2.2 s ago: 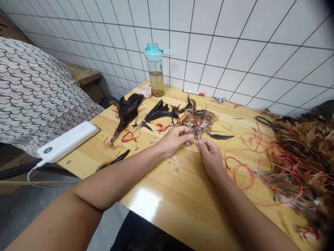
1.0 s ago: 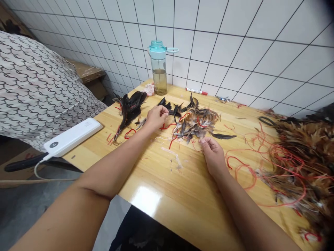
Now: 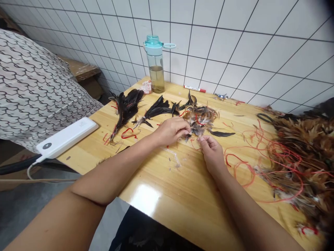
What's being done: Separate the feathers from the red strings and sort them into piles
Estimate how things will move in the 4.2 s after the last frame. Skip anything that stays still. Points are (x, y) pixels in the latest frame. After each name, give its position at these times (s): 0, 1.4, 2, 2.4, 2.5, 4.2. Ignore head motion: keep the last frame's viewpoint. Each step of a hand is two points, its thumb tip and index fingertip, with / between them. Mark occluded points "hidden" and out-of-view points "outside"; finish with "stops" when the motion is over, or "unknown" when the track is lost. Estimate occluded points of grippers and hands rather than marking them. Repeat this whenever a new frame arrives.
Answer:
left hand: (188, 131)/(189, 134) (170, 121)/(170, 122) (173, 119)/(172, 120) (180, 121)/(175, 123) (180, 121)/(174, 123) (183, 131)/(177, 133)

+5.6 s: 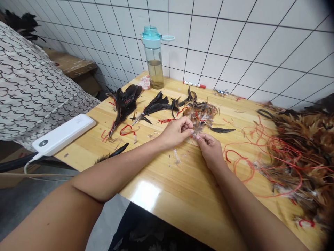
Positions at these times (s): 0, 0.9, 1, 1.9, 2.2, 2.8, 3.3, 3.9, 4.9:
dark curved feather: hidden hidden hidden (180, 113) (187, 120) (192, 124) hidden hidden hidden
left hand: (194, 132)/(191, 130) (178, 117)/(178, 116) (176, 121)/(175, 122) (181, 123)/(179, 122) (194, 130)/(189, 129) (196, 135)/(191, 135) (176, 127)/(175, 128) (170, 120)/(174, 120) (169, 121)/(172, 121)

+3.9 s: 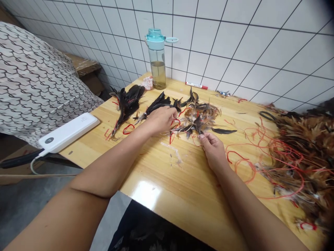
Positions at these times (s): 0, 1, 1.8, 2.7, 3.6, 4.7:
left hand: (172, 120)/(176, 120) (171, 121)/(174, 121) (171, 122)/(173, 123) (197, 131)/(190, 131) (196, 133)/(191, 133) (197, 135)/(190, 135)

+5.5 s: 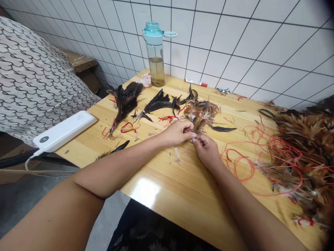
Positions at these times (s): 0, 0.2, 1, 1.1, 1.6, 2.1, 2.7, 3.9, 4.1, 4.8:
small bunch of brown feathers: (197, 126) (197, 125) (199, 124) (200, 124) (200, 124) (199, 124) (198, 125) (198, 125) (197, 125) (204, 121)
left hand: (196, 136)/(188, 135) (195, 133)/(187, 133) (174, 123)/(176, 124) (171, 124)/(175, 127) (174, 123)/(176, 125) (181, 123)/(180, 121) (193, 130)/(192, 127) (201, 135)/(195, 135) (201, 135)/(195, 136) (186, 126)/(188, 125)
right hand: (194, 139)/(194, 144) (193, 137)/(192, 140) (197, 134)/(196, 139) (198, 134)/(197, 139) (198, 134)/(199, 140) (197, 135)/(197, 140) (196, 135)/(196, 140) (194, 137)/(195, 142) (193, 138)/(192, 141) (199, 132)/(199, 137)

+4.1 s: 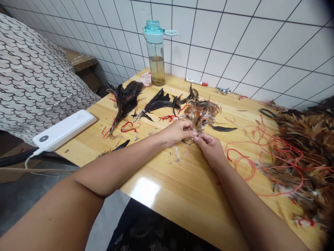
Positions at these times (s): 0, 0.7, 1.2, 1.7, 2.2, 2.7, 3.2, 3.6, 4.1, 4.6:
small bunch of brown feathers: (198, 125) (205, 121) (202, 122) (199, 126) (198, 126) (206, 120) (204, 121) (203, 121) (200, 124) (200, 124)
small dark brown feather: hidden hidden hidden hidden hidden hidden (182, 120) (185, 110) (195, 124) hidden
left hand: (202, 135)/(195, 135) (187, 125)/(188, 124) (183, 137)/(184, 142) (191, 134)/(191, 137) (193, 134)/(190, 136) (178, 113)/(180, 113) (176, 123)/(173, 123) (184, 117)/(180, 117) (196, 131)/(193, 130) (189, 119)/(190, 117)
right hand: (193, 138)/(193, 141) (200, 132)/(199, 137) (199, 132)/(199, 138) (195, 136)/(196, 142) (192, 138)/(192, 142) (202, 130)/(201, 134) (201, 131)/(200, 136) (200, 132)/(199, 137) (196, 135)/(198, 141) (196, 135)/(198, 142)

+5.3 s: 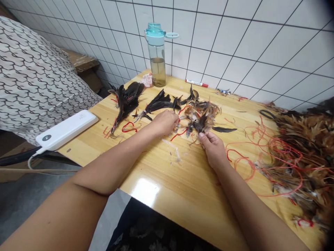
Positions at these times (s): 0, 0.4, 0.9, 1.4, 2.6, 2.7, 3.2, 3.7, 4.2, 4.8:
left hand: (175, 123)/(176, 125) (181, 118)/(183, 117) (198, 131)/(195, 130) (198, 133)/(195, 132) (169, 125)/(169, 125) (170, 119)/(171, 120) (177, 124)/(177, 124) (192, 123)/(187, 119) (199, 133)/(194, 131) (199, 134)/(195, 132)

